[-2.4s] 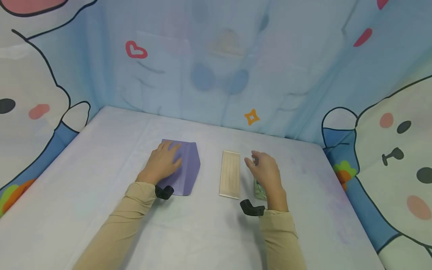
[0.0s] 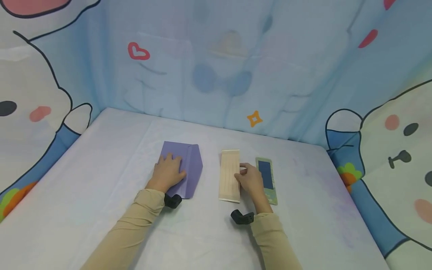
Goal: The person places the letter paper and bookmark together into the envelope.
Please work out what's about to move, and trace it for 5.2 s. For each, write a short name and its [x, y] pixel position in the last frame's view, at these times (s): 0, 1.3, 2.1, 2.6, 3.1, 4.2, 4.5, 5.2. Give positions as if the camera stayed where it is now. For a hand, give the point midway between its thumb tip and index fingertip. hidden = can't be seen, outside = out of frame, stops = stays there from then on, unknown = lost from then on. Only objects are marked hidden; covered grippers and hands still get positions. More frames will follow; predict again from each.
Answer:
cream folded letter paper: [230, 176] [228, 166] [224, 162] [218, 163] [215, 165] [203, 170] [203, 171] [200, 171]
right hand: [249, 168] [249, 162] [244, 161] [239, 160] [234, 161] [225, 165] [223, 166] [221, 166]

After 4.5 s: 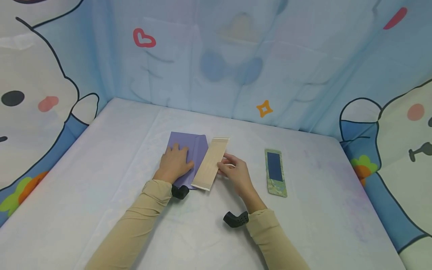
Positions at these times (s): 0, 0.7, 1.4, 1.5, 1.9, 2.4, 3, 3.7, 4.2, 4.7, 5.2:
cream folded letter paper: [211, 164] [208, 164] [203, 162] [203, 162] [200, 161] stops
right hand: [231, 158] [229, 159] [224, 162] [223, 163] [222, 164] [223, 162] [222, 163] [222, 157] [225, 148] [224, 151] [217, 158]

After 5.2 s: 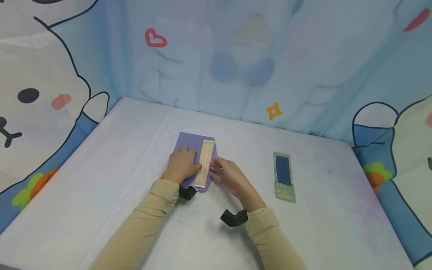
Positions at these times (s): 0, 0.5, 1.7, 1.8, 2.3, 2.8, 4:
right hand: [225, 159] [233, 152] [232, 148] [231, 148] [230, 150] [228, 154] [228, 149]

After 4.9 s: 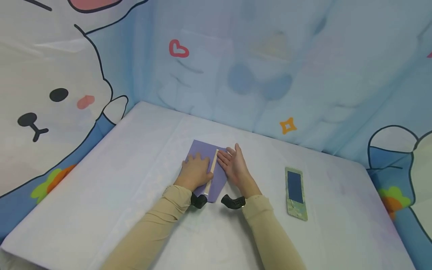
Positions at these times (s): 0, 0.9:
right hand: [243, 145] [240, 156]

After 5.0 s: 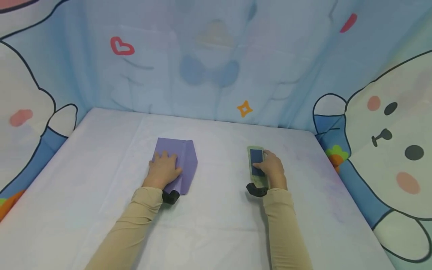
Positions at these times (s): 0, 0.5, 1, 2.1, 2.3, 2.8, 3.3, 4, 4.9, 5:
green and dark blue bookmark: [258, 167] [255, 167] [251, 166] [241, 159] [241, 156] [234, 150] [227, 148] [216, 149] [202, 158] [200, 158]
right hand: [271, 156] [269, 156] [269, 156] [262, 147] [262, 145] [257, 140] [250, 137] [241, 138] [226, 143] [224, 144]

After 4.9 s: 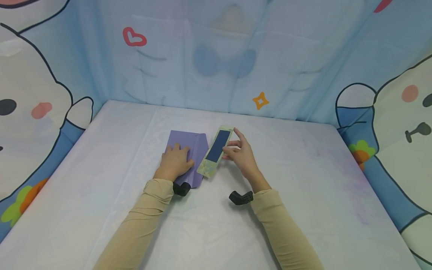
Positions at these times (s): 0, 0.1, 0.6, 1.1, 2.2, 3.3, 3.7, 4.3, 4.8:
green and dark blue bookmark: [215, 152] [214, 153] [207, 158] [203, 160] [200, 161] stops
right hand: [240, 137] [239, 138] [231, 143] [227, 145] [220, 155] [219, 157] stops

